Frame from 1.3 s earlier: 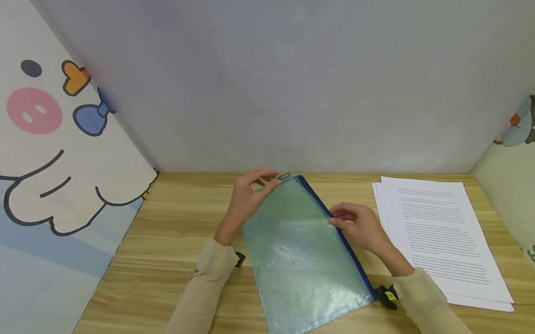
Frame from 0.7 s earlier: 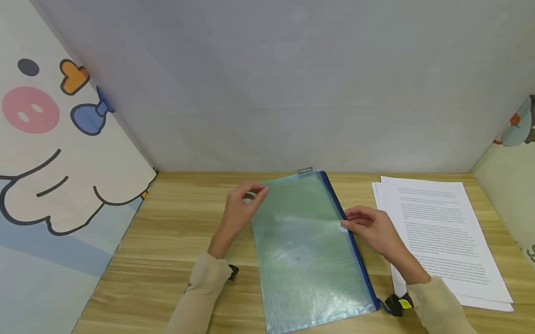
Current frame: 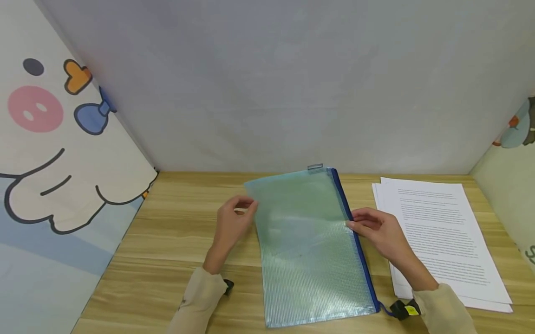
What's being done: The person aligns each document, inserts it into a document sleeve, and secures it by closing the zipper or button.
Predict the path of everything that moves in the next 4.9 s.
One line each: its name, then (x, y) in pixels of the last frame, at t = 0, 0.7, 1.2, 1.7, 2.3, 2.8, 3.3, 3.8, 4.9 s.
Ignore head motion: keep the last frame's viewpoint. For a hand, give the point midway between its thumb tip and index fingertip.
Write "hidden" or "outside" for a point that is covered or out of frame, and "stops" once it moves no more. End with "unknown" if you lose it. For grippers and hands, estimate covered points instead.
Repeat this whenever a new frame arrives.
translucent mesh sleeve with blue zipper: (310, 242) (310, 239) (309, 237) (303, 242) (292, 245) (291, 248) stops
left hand: (254, 200) (257, 217) (258, 214) (254, 214) (248, 212) (248, 214) (247, 219) (248, 220) (274, 211)
right hand: (341, 217) (346, 216) (345, 216) (340, 220) (329, 225) (327, 227) (326, 228) (327, 231) (349, 221)

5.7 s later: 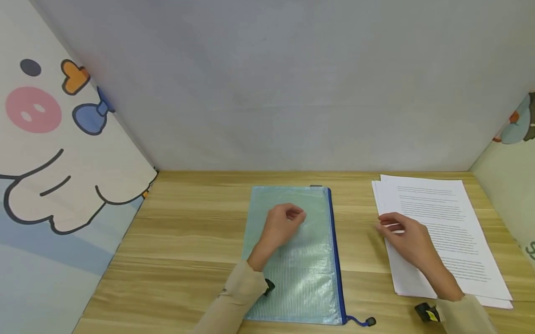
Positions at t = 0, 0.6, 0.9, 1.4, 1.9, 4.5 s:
left hand: (299, 211) (319, 213) (329, 215) (342, 219) (355, 222) (382, 236)
right hand: (368, 220) (383, 219) (392, 220) (403, 223) (419, 226) (472, 237)

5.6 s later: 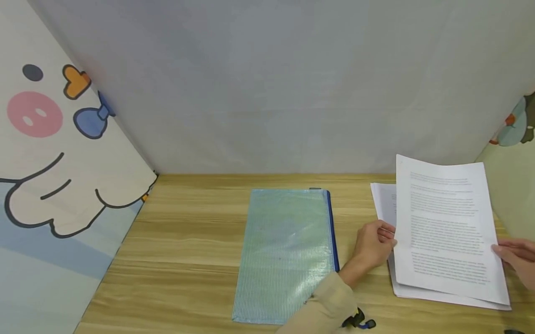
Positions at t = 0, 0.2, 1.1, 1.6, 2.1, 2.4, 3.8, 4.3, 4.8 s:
white printed document: (446, 226) (444, 223) (438, 213) (436, 209) (430, 208) (427, 210) (432, 251) (422, 225) (416, 224)
left hand: (384, 232) (381, 229) (369, 221) (362, 220) (352, 221) (349, 225) (350, 221) (354, 220) (350, 217)
right hand: (478, 234) (478, 232) (471, 230) (466, 231) (461, 233) (458, 237) (461, 241) (461, 236) (452, 236)

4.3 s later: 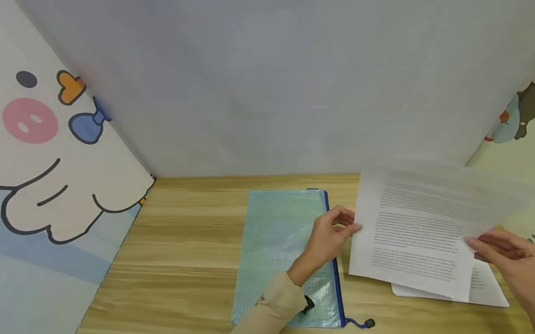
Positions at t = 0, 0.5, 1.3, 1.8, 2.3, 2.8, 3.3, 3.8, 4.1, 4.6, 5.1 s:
white printed document: (418, 224) (412, 223) (409, 231) (409, 233) (406, 233) (403, 235) (401, 235) (396, 232) (393, 233) (383, 238) (381, 242)
left hand: (350, 219) (347, 217) (327, 229) (324, 240) (322, 241) (322, 240) (320, 240) (318, 238) (316, 235) stops
right hand: (456, 233) (447, 234) (444, 239) (445, 239) (443, 239) (439, 240) (438, 240) (431, 237) (428, 236) (415, 240) (413, 245)

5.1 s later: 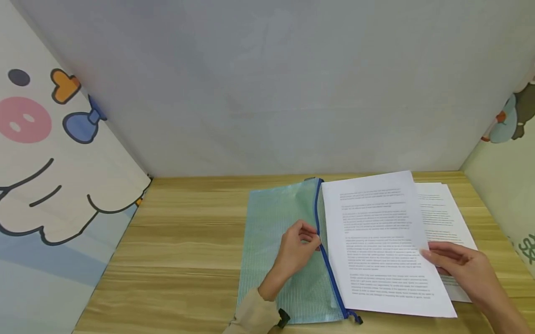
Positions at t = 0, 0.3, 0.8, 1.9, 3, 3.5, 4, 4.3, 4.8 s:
white printed document: (379, 242) (372, 242) (361, 244) (333, 244) (312, 244) (305, 243) (298, 245) (296, 245) (291, 245)
right hand: (410, 245) (406, 244) (394, 245) (365, 242) (342, 240) (336, 238) (328, 242) (326, 244) (323, 244)

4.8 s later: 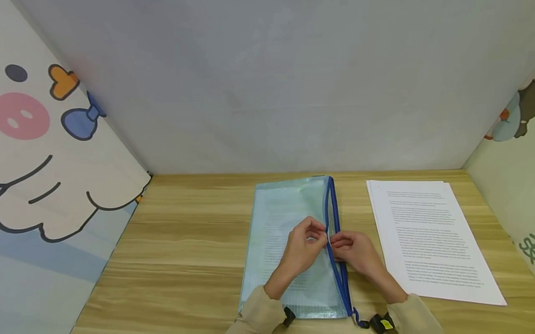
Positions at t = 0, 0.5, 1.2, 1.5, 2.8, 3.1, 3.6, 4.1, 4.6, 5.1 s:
left hand: (318, 229) (316, 229) (315, 234) (317, 234) (343, 229) (348, 230) (356, 232) (365, 233) (373, 235) (375, 237)
right hand: (324, 242) (320, 241) (328, 237) (332, 236) (362, 228) (373, 227) (395, 226) (412, 226) (430, 228) (446, 232)

